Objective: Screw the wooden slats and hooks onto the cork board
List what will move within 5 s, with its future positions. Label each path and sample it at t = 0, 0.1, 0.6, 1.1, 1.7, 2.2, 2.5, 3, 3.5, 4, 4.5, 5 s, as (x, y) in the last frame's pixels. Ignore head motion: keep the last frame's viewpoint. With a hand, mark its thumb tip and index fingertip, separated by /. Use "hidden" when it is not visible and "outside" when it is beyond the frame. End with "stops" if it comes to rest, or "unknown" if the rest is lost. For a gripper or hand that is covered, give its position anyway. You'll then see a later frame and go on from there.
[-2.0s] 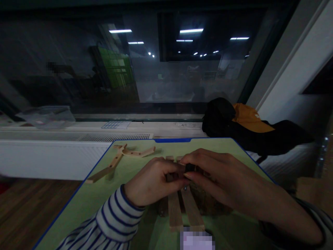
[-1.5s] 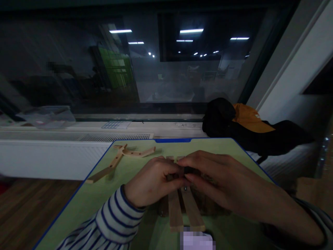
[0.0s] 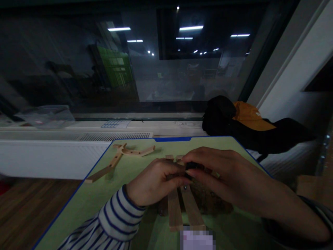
left hand: (190, 181)/(190, 184) (191, 182)/(189, 182) (190, 181)/(186, 182) (191, 182)/(188, 181) (189, 180)/(188, 181) (191, 182)/(189, 180) (189, 180)/(185, 182) (187, 179)/(188, 181) (188, 179)/(183, 182) (187, 180)/(187, 182) stops
right hand: (191, 175)/(180, 168) (191, 174)/(180, 168) (191, 175)/(178, 166) (191, 173)/(180, 166) (192, 175)/(178, 167) (193, 174)/(179, 165) (193, 173)/(176, 161) (190, 174)/(179, 165) (190, 173)/(176, 163) (190, 174)/(182, 167) (191, 175)/(177, 162) (190, 172)/(182, 164)

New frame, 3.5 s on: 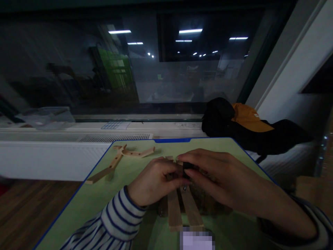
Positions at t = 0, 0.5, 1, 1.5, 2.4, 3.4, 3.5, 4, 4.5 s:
left hand: (188, 179)/(183, 183) (187, 180)/(187, 182) (187, 180)/(184, 182) (186, 180)/(186, 181) (187, 180)/(187, 182) (187, 180)/(188, 181) (188, 183)/(187, 180) (190, 183)/(191, 184) (189, 183)/(190, 186)
right hand: (189, 174)/(176, 164) (189, 174)/(181, 167) (190, 175)/(177, 163) (189, 173)/(182, 165) (190, 174)/(183, 167) (191, 174)/(180, 165) (191, 174)/(180, 164) (193, 173)/(180, 160) (190, 175)/(181, 168)

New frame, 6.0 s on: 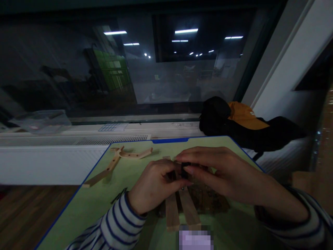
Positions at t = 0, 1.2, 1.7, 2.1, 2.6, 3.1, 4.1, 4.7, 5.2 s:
small black screwdriver: (185, 169) (185, 167) (186, 165) (186, 162) (184, 161) (183, 163) (187, 162) (187, 163) (185, 162)
right hand: (189, 172)/(174, 164) (188, 173)/(171, 162) (186, 169)/(179, 167) (186, 169)/(178, 166) (184, 168)/(176, 162) (190, 168)/(176, 164) (191, 166)/(182, 163) (192, 167)/(181, 165) (186, 168)/(178, 164)

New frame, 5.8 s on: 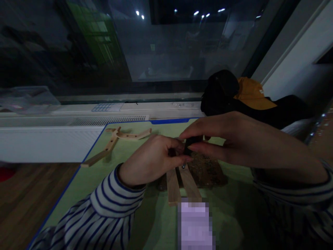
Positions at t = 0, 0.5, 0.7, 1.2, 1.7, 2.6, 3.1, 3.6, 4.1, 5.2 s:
small black screwdriver: (191, 144) (192, 142) (192, 141) (194, 144) (194, 145) (193, 146) (191, 146) (189, 150) (190, 149) (190, 146)
left hand: (190, 158)/(189, 159) (188, 158)/(190, 159) (190, 160)/(190, 159) (189, 162)/(188, 162) (189, 163)/(187, 162) (187, 161)/(186, 163) (188, 160)/(186, 161) (186, 161)/(184, 165) (189, 161)/(185, 163) (188, 161)/(188, 161)
right hand: (194, 150)/(180, 144) (191, 151)/(184, 147) (191, 152)/(185, 148) (192, 155)/(184, 151) (192, 158)/(186, 152) (192, 156)/(184, 150) (192, 155)/(181, 153) (190, 159)/(182, 155) (193, 158)/(181, 155) (189, 153)/(183, 149)

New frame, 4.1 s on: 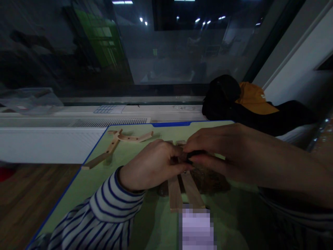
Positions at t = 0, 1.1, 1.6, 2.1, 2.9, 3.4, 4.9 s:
right hand: (196, 163)/(184, 161) (192, 158)/(186, 154) (191, 159)/(186, 154) (192, 163)/(183, 159) (190, 161)/(184, 153) (191, 159)/(182, 155) (196, 160)/(186, 157)

